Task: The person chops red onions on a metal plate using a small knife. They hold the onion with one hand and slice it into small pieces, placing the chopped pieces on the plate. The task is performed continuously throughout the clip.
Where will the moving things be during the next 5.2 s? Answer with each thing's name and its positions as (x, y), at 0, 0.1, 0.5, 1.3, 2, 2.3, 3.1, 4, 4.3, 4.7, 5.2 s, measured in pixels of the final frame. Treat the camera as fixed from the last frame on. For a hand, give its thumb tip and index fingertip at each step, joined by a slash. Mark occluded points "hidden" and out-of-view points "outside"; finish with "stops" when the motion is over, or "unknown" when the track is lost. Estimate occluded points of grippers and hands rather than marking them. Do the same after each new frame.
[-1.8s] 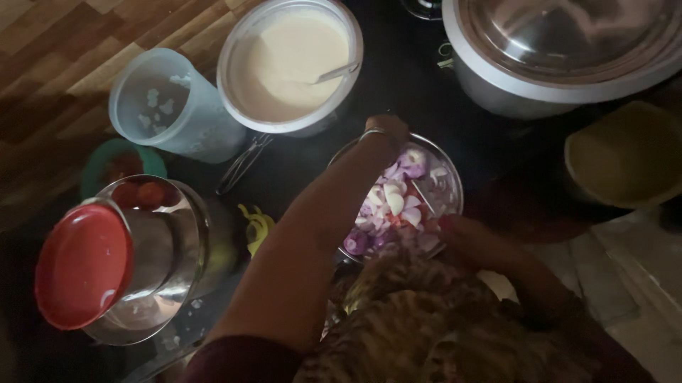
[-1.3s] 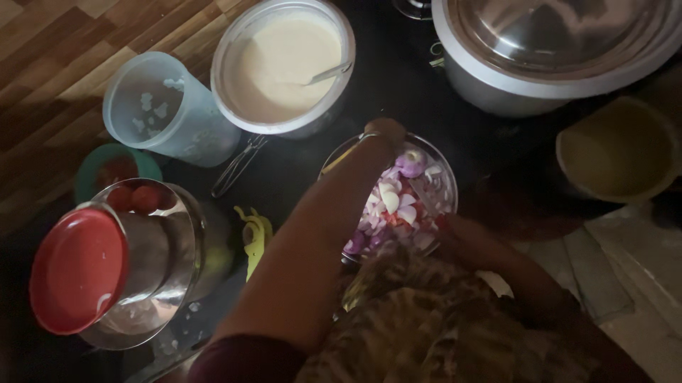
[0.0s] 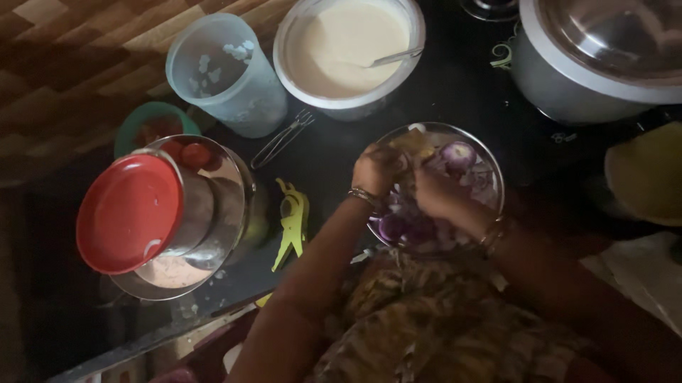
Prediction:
small red-handled knife: (413, 163) (417, 172) (417, 175) (415, 183) (409, 176) (426, 178) (412, 172) (447, 194) (456, 178) (452, 177) (448, 176)
left hand: (401, 162)/(398, 153) (400, 161)/(398, 152) (400, 161)/(397, 155) (399, 162)/(395, 157) (398, 165)/(396, 160) (403, 169)/(399, 157) (397, 165)/(397, 159) (410, 163)/(414, 154) (394, 183)/(397, 174) (388, 213)/(387, 199) (420, 221)/(416, 207)
right hand: (413, 180)/(418, 175) (416, 188)/(423, 182) (416, 192)/(421, 183) (421, 204)/(427, 195) (415, 199)/(418, 190) (421, 194)/(431, 186) (416, 189)/(420, 189) (446, 206)/(440, 206) (461, 195)/(466, 195) (461, 201)/(460, 198) (447, 190)/(449, 195)

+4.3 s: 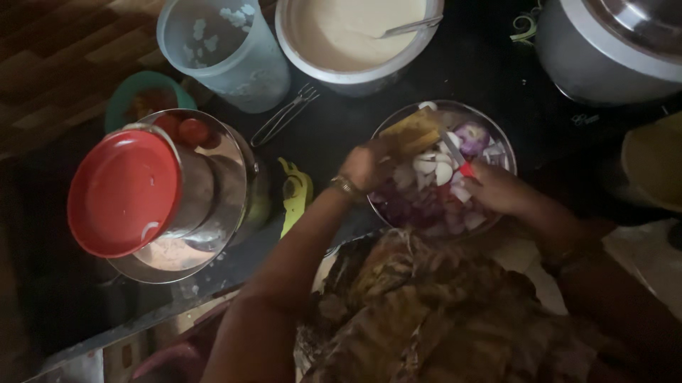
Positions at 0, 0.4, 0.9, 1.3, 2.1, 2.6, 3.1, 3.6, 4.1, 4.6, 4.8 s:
small red-handled knife: (459, 161) (455, 159) (451, 158) (454, 160) (430, 158) (428, 160) (428, 162) stops
left hand: (395, 164)/(398, 155) (389, 196)/(387, 181) (421, 204)/(417, 190) (441, 210)/(444, 196) (404, 145)/(399, 133) (414, 148)/(406, 135) (407, 146)/(404, 133) (407, 148)/(408, 137) stops
right hand: (463, 179)/(468, 178) (464, 185)/(463, 181) (449, 173)/(451, 177) (452, 176)/(457, 182) (436, 174)/(443, 172) (428, 166)/(430, 167) (422, 175)/(433, 169) (421, 180)/(429, 170) (425, 176)/(430, 170) (423, 180)/(429, 175) (426, 184)/(434, 177)

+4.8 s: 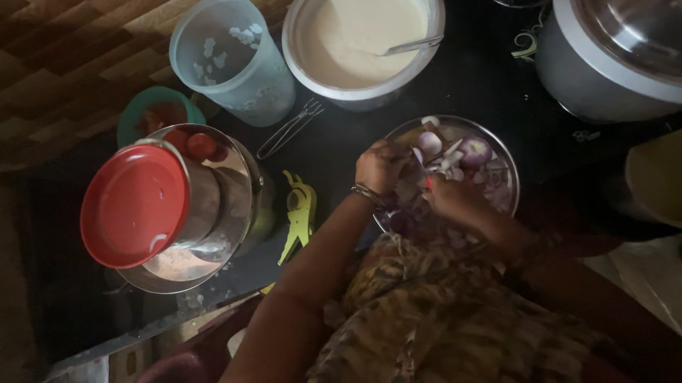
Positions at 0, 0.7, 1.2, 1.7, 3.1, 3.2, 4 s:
small red-handled knife: (426, 176) (431, 181) (433, 173) (430, 172) (474, 166) (473, 167) (444, 173)
red onion half: (429, 144) (429, 144) (429, 144) (429, 144) hidden hidden (416, 153)
left hand: (405, 159)/(406, 151) (407, 158)/(407, 153) (410, 168)/(414, 157) (408, 159)/(408, 151) (427, 169)/(434, 151) (429, 161)/(438, 142) (414, 152)/(411, 144)
right hand: (428, 196)/(436, 189) (432, 203)/(444, 197) (431, 191)/(440, 184) (431, 191)/(440, 183) (475, 186)/(469, 186) (473, 187)/(467, 189) (443, 189)/(452, 191)

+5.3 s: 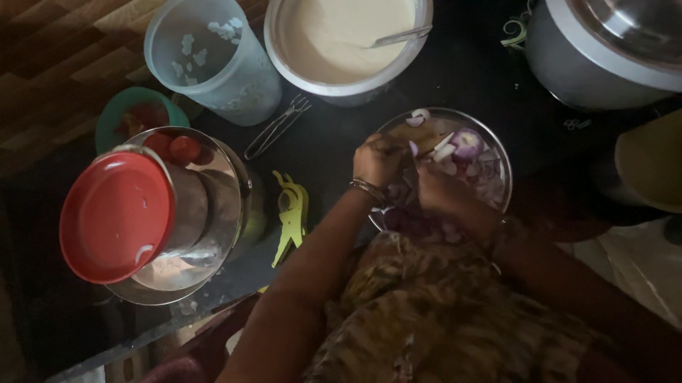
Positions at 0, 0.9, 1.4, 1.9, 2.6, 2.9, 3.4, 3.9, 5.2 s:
small red-handled knife: (417, 166) (417, 172) (419, 176) (414, 169) (422, 168) (461, 178) (472, 178) (439, 161) hidden
peeled red onion: (390, 214) (390, 214) (390, 214) (390, 214) (390, 214) (390, 214) (375, 190) (389, 151) (414, 142)
left hand: (401, 151)/(402, 146) (397, 147)/(395, 144) (398, 148)/(395, 144) (399, 152)/(399, 143) (403, 151)/(400, 142) (417, 144)/(421, 111) (380, 198)/(379, 182) (395, 156)/(384, 136) (416, 147)/(408, 133)
right hand: (418, 190)/(420, 173) (423, 194)/(428, 188) (417, 194)/(432, 186) (411, 183)/(422, 174) (418, 184)/(425, 177) (461, 196)/(460, 202) (468, 197)/(472, 194) (441, 182)/(452, 180) (428, 185)/(430, 176)

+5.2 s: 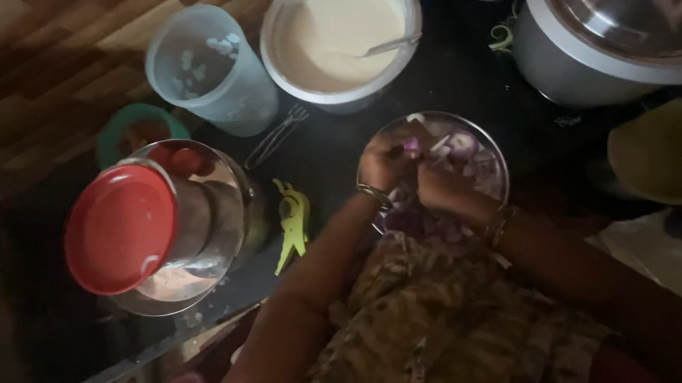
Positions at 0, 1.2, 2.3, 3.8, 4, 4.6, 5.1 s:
left hand: (412, 152)/(403, 138) (396, 152)/(396, 143) (399, 149)/(396, 145) (398, 148)/(392, 146) (402, 150)/(399, 146) (409, 155)/(409, 146) (402, 157)/(404, 150)
right hand: (425, 189)/(427, 180) (412, 183)/(422, 173) (416, 183)/(426, 178) (421, 190)/(427, 186) (410, 181)/(418, 176) (418, 188)/(422, 180) (419, 191)/(430, 183)

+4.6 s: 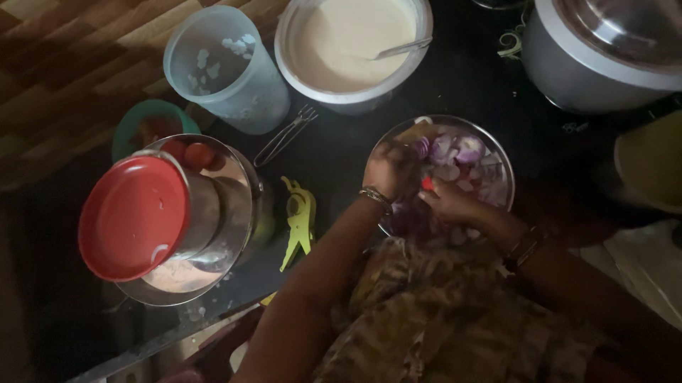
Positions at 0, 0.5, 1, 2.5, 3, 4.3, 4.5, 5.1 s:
small red-handled knife: (425, 179) (425, 174) (427, 179) (460, 175) (422, 165) (428, 172) (420, 170) (419, 169)
red onion half: (441, 148) hidden hidden hidden (415, 157) (416, 158) (411, 159) (408, 157)
left hand: (413, 160)/(413, 150) (406, 161)/(408, 155) (405, 158)/(407, 150) (403, 154)/(411, 134) (408, 156)/(408, 150) (405, 150)/(402, 145) stops
right hand: (421, 192)/(425, 185) (422, 195)/(433, 189) (433, 200)/(440, 198) (462, 188)/(467, 191) (428, 186)/(432, 175) (428, 189)/(438, 185) (421, 189)/(429, 189) (426, 184)/(426, 180)

